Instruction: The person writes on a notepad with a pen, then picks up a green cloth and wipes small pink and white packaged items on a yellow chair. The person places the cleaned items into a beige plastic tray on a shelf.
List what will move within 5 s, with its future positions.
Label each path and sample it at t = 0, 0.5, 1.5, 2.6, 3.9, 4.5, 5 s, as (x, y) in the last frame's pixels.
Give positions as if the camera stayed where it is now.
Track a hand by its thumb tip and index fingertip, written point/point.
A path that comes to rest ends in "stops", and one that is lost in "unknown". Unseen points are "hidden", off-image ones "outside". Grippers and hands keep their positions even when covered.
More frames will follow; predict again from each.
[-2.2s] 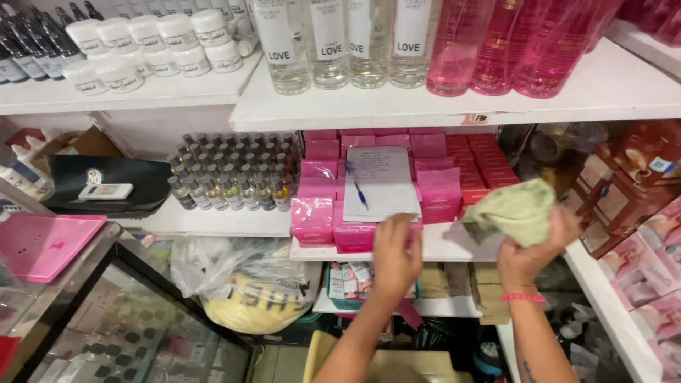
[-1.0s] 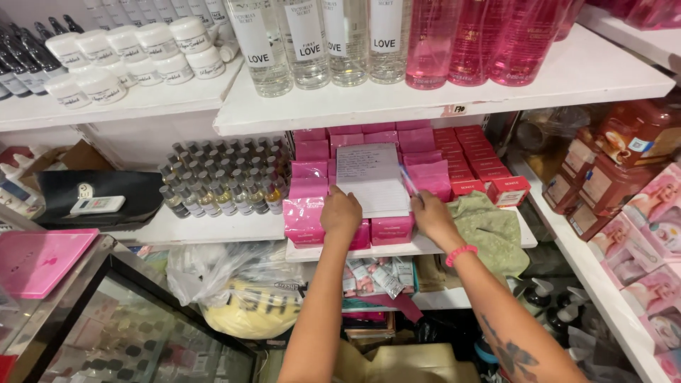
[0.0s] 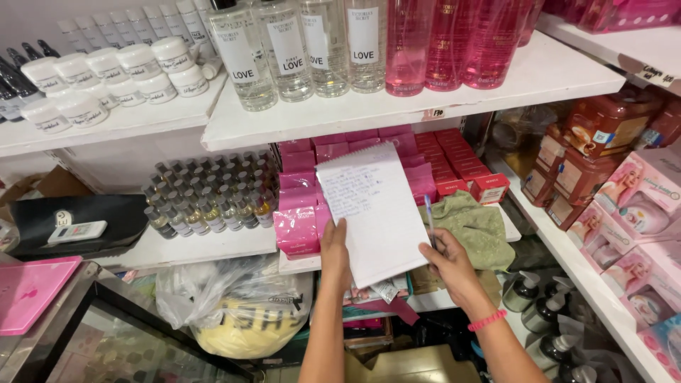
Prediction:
white spiral notepad: (373, 214) (456, 239) (359, 101) (322, 102) (315, 89) (310, 85) (306, 87)
blue ballpoint pen: (431, 221) (514, 258) (432, 119) (386, 120) (334, 89) (321, 97) (317, 100)
left hand: (341, 221)/(342, 215) (412, 246)/(422, 236) (312, 125)/(328, 84) (285, 127)/(316, 93) (283, 119)/(312, 88) (277, 114)/(306, 81) (275, 118)/(306, 80)
right hand: (421, 244)/(421, 236) (495, 285)/(489, 274) (418, 147)/(421, 137) (380, 146)/(388, 136) (298, 76)/(314, 107) (282, 84)/(299, 109) (278, 85)/(294, 109)

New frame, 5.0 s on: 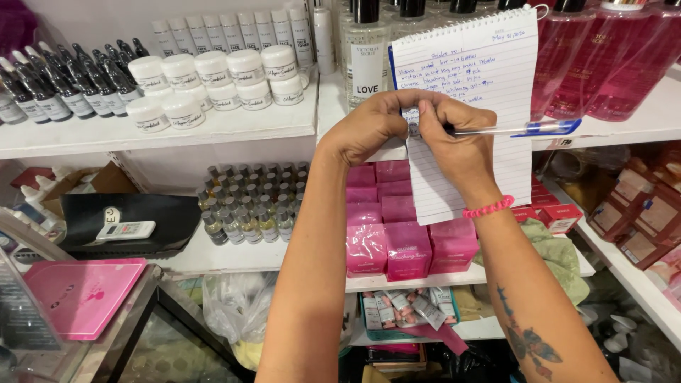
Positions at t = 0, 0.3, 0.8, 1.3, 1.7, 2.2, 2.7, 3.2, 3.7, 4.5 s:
blue ballpoint pen: (504, 130) (504, 129) (506, 126) (505, 129) (508, 128) (511, 128) (504, 128) (502, 130) (531, 109) (515, 118)
right hand: (421, 105)/(433, 132) (423, 108)/(437, 136) (425, 106)/(441, 135) (428, 105)/(445, 136) (431, 105)/(446, 136) (434, 103)/(450, 134) (432, 104)/(449, 136) (431, 105)/(450, 138) (449, 94)/(460, 128) (437, 102)/(452, 133)

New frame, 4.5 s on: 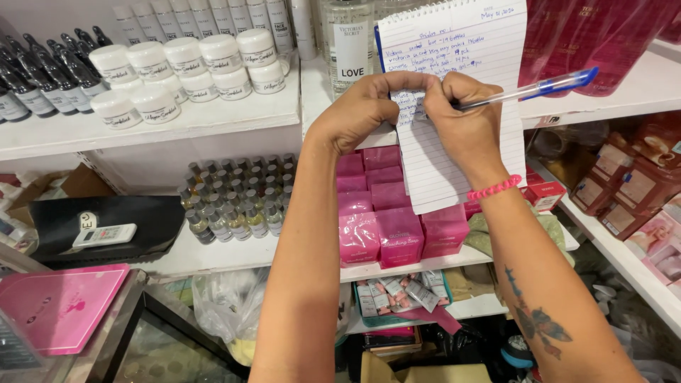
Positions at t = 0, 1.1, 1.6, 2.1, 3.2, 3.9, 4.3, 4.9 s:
blue ballpoint pen: (511, 95) (514, 88) (515, 82) (517, 84) (529, 78) (529, 76) (528, 77) (522, 81)
right hand: (428, 80)/(445, 113) (434, 79)/(453, 111) (436, 77)/(455, 110) (439, 73)/(455, 107) (444, 74)/(459, 106) stops

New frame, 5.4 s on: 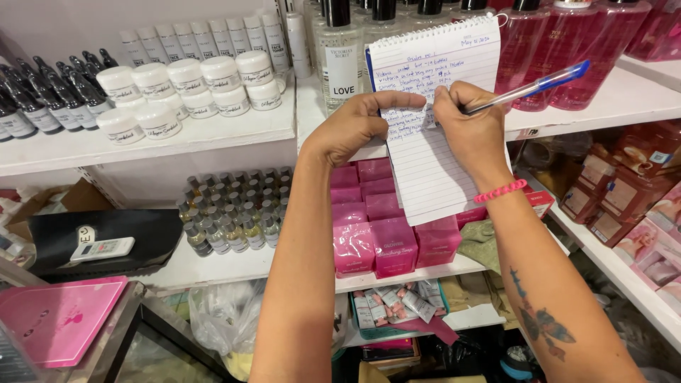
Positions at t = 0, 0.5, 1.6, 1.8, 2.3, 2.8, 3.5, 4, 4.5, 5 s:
blue ballpoint pen: (513, 95) (516, 93) (516, 91) (513, 93) (519, 90) (524, 89) (524, 89) (523, 87) (533, 86) (532, 86)
right hand: (437, 91)/(451, 123) (440, 90)/(454, 122) (445, 87)/(459, 121) (443, 90)/(461, 120) (445, 90)/(465, 120) (449, 87)/(466, 119) (450, 89)/(464, 120) (452, 85)/(464, 118) (455, 87)/(468, 119) (457, 86)/(470, 118)

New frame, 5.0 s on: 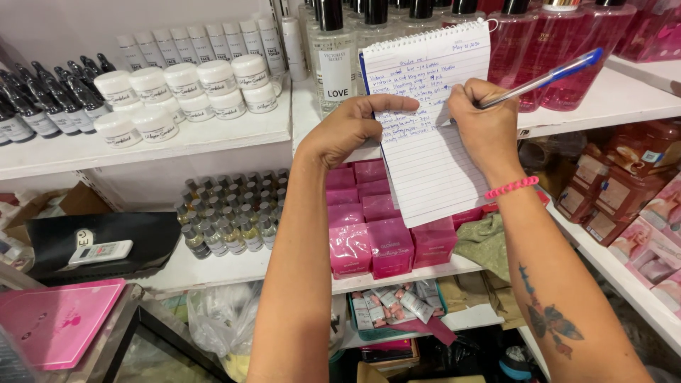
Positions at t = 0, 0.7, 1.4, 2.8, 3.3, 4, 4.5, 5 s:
white spiral notepad: (430, 120) (425, 122) (444, 175) (390, 210) (384, 210) (396, 208) (397, 208) (403, 205)
blue ballpoint pen: (526, 87) (538, 91) (563, 270) (380, 205) (381, 211) (385, 222) (431, 201) (433, 202)
left hand: (380, 141)/(414, 109) (376, 141)/(409, 110) (379, 178)/(423, 146) (385, 234)/(383, 207) (389, 237)/(382, 218) (395, 238)/(392, 223) (420, 251)/(409, 225) (421, 252)/(405, 222)
right hand: (453, 89)/(466, 120) (472, 69)/(477, 105) (534, 225)/(526, 207) (403, 215)/(403, 209) (416, 237)/(416, 217) (414, 234)/(414, 226) (439, 219)/(447, 218) (431, 225)/(445, 215)

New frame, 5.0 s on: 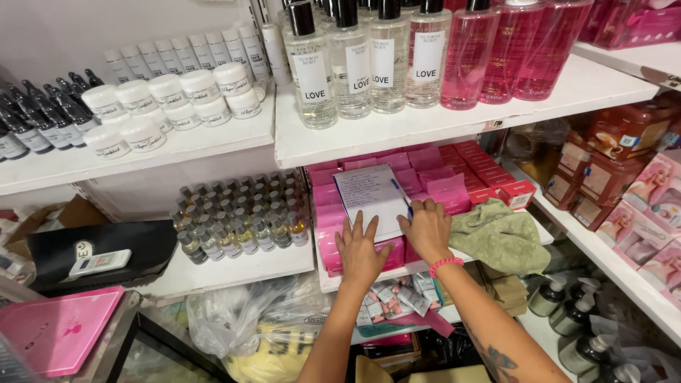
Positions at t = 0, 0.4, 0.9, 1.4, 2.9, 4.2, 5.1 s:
left hand: (391, 247)/(374, 218) (383, 251)/(366, 222) (404, 269)/(391, 238) (471, 321)/(463, 287) outside outside/(651, 357) (486, 352)/(475, 315)
right hand: (400, 219)/(414, 208) (404, 219)/(420, 197) (458, 269)/(482, 243) (591, 371)/(623, 351) outside outside outside

